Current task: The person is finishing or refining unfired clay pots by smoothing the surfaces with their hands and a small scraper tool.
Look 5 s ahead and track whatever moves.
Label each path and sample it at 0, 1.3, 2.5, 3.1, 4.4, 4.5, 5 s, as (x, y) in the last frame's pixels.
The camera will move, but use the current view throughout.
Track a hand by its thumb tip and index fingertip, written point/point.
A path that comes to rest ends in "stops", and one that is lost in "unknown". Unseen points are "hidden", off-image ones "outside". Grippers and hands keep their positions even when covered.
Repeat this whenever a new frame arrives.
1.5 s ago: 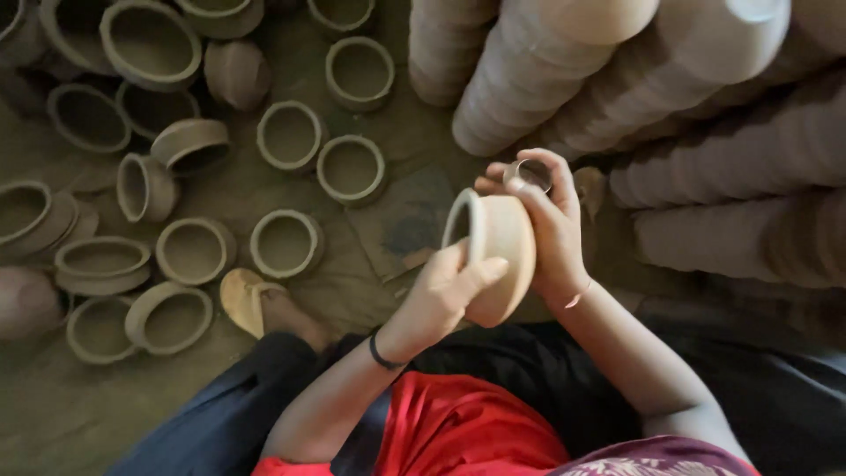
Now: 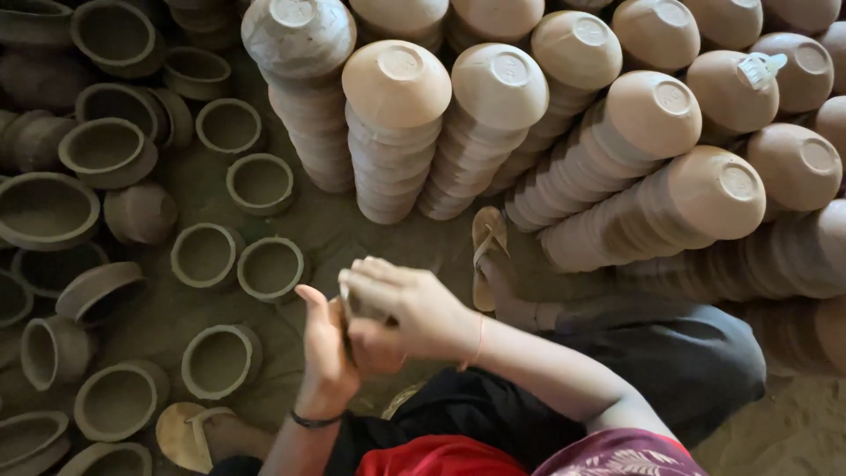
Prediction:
unfired clay pot: (366, 324) (380, 331) (380, 330) (379, 332) (347, 315) (357, 319) (399, 317)
metal ring scraper: (370, 304) (376, 289) (380, 280) (381, 303) (356, 356) (361, 322) (400, 251)
left hand: (299, 284)/(376, 281) (318, 291)/(388, 283) (359, 339)/(389, 315) (332, 315)/(376, 294) (275, 287)/(354, 276) (292, 293)/(368, 280) (412, 326)/(420, 312)
right hand: (360, 323)/(348, 270) (381, 309)/(367, 263) (379, 296)/(366, 259) (380, 324)/(370, 277) (362, 393)/(342, 327) (353, 364)/(343, 308) (402, 251)/(384, 249)

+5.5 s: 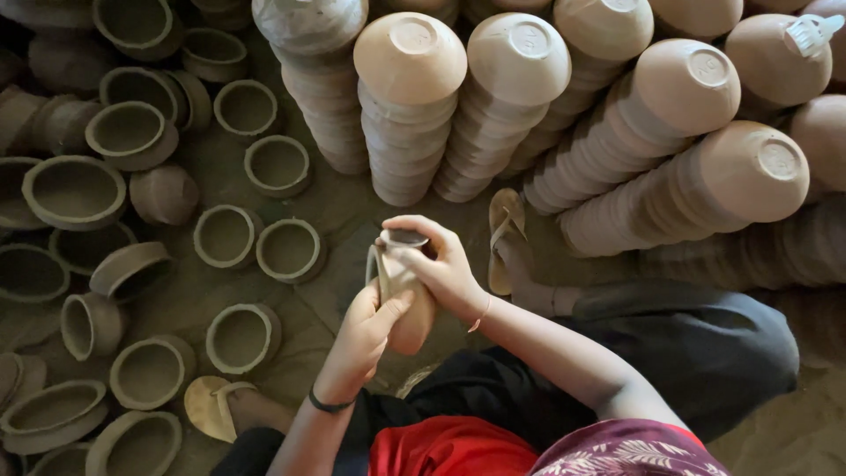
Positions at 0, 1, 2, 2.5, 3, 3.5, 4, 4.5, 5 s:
unfired clay pot: (402, 299) (377, 299) (376, 306) (403, 302) (412, 296) (402, 295) (382, 290) (379, 294) (378, 296)
metal ring scraper: (403, 239) (399, 287) (382, 287) (408, 232) (408, 238) (408, 245) (410, 288) (419, 317) (413, 296)
left hand: (406, 294)/(417, 274) (343, 280)/(375, 253) (330, 272)/(375, 252) (411, 302)/(422, 281) (406, 288)/(423, 278) (392, 288)/(408, 275) (359, 279)/(385, 258) (379, 330)/(406, 275) (346, 289)/(375, 256)
right hand: (401, 249)/(387, 225) (375, 301)/(383, 266) (363, 319)/(362, 274) (400, 234)/(392, 227) (411, 228)/(398, 222) (404, 251)/(394, 218) (390, 305)/(383, 260) (382, 333)/(394, 278) (395, 313)/(385, 269)

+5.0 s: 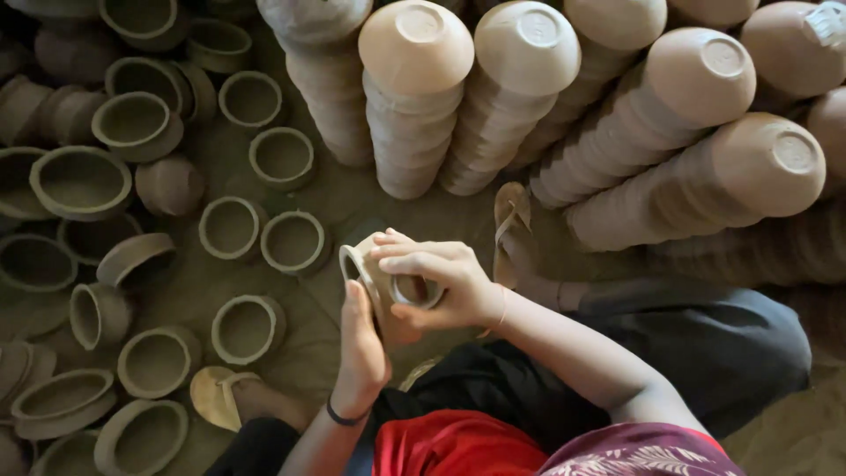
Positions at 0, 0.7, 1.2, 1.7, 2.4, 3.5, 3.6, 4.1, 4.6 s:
unfired clay pot: (381, 288) (396, 295) (421, 285) (378, 287) (390, 289) (379, 286) stops
metal ring scraper: (416, 288) (413, 275) (434, 214) (393, 302) (392, 278) (399, 287) (400, 316) (397, 338) (400, 322)
left hand: (349, 281)/(378, 248) (357, 274)/(403, 266) (421, 290)/(433, 279) (332, 283)/(378, 251) (321, 273)/(386, 244) (363, 268)/(385, 248) (347, 265)/(378, 256) (317, 251)/(381, 251) (315, 257)/(383, 246)
right hand: (398, 306)/(387, 262) (381, 317)/(379, 268) (433, 204)/(423, 203) (373, 324)/(376, 275) (366, 307)/(377, 257) (379, 292)/(376, 252) (387, 336)/(371, 281) (382, 361)/(372, 298) (387, 359)/(372, 296)

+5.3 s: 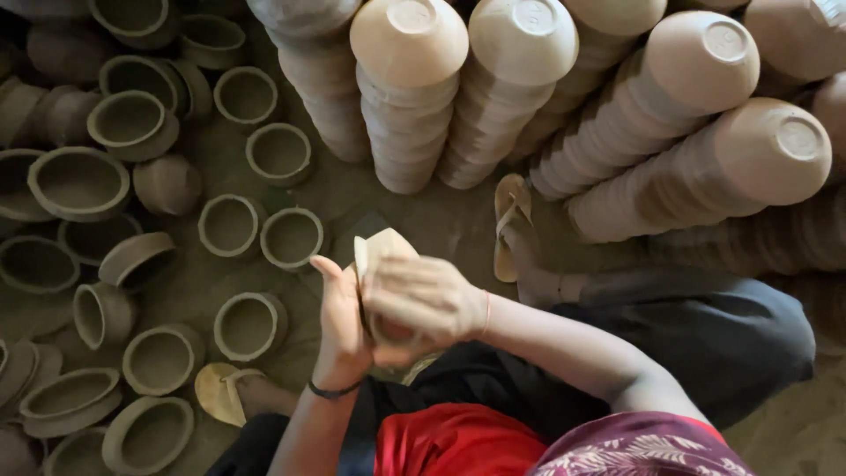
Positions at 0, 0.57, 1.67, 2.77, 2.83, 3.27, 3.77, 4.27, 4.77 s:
unfired clay pot: (387, 280) (421, 281) (361, 277) (418, 282) (413, 280) (386, 276) (413, 280) (372, 287) (389, 286)
metal ring scraper: (393, 327) hidden (364, 321) (429, 220) (426, 232) (402, 264) (413, 205) (409, 240) hidden
left hand: (315, 260)/(392, 244) (428, 310)/(429, 311) (293, 249)/(362, 242) (406, 278)/(422, 277) (392, 262)/(418, 264) (335, 274)/(406, 261) (426, 287)/(434, 280) (403, 298)/(396, 295) (420, 301)/(425, 293)
right hand: (374, 329)/(366, 275) (427, 200)/(412, 230) (364, 329)/(345, 286) (420, 216)/(412, 212) (410, 235)/(405, 216) (392, 264)/(381, 228) (413, 202)/(398, 205) (418, 232)/(405, 237) (349, 289)/(345, 283)

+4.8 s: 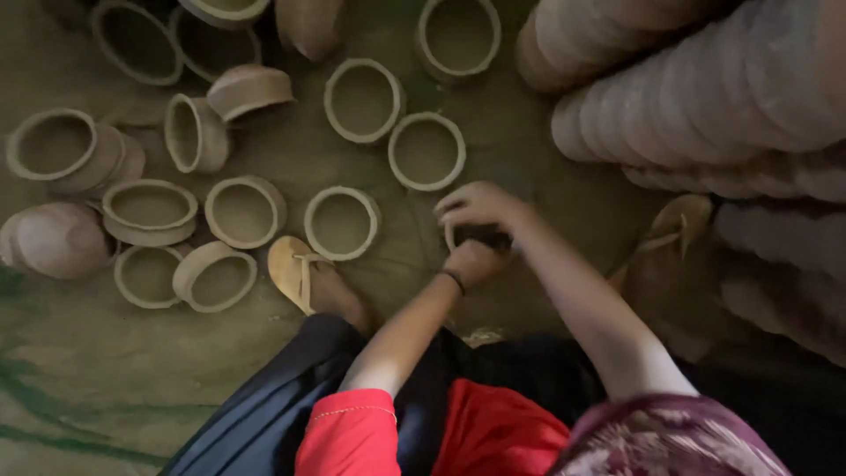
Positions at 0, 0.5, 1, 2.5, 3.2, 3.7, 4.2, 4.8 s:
unfired clay pot: (477, 231) (476, 219) (473, 219) (460, 202) (460, 226) (461, 225) (473, 233) (463, 212)
left hand: (495, 259)/(501, 252) (492, 242)/(489, 244) (462, 245)/(461, 239) (464, 228)/(472, 210) (469, 260)/(468, 258) (494, 242)/(486, 221) (482, 243)/(490, 215) (508, 219)/(490, 192)
right hand: (446, 220)/(439, 209) (495, 200)/(492, 185) (526, 197)/(513, 188) (532, 202)/(520, 193) (440, 200)/(441, 191) (505, 206)/(495, 192) (430, 221)/(425, 212) (516, 233)/(520, 218)

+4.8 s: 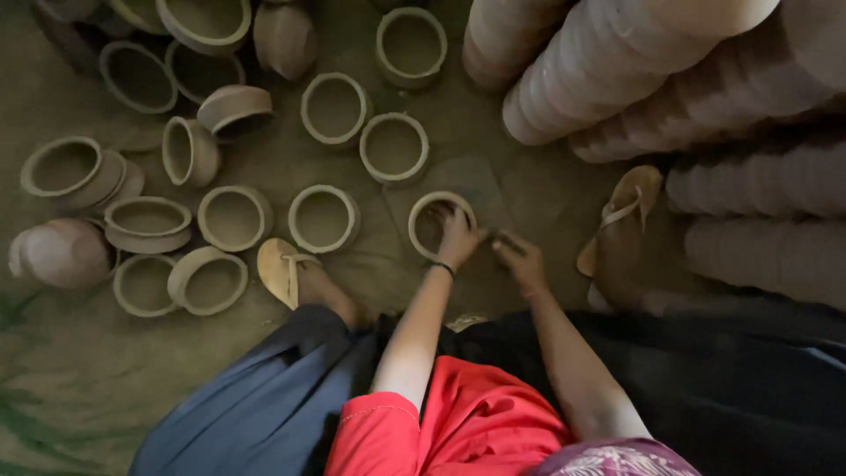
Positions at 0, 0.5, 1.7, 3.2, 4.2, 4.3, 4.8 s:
unfired clay pot: (442, 226) (431, 224) (594, 226) hidden hidden hidden hidden
metal ring scraper: (504, 246) (417, 197) (485, 225) (451, 231) (453, 237) (447, 237) (510, 231)
left hand: (485, 228)/(465, 205) (404, 206)/(395, 196) (490, 190)/(501, 211) (455, 211)/(459, 220) (413, 200)/(447, 194) (411, 203)/(444, 191) (419, 182)/(426, 182)
right hand: (492, 239)/(495, 226) (411, 212)/(409, 182) (594, 252)/(603, 230) outside (465, 266)/(436, 220) (464, 272)/(434, 233) (492, 240)/(517, 224)

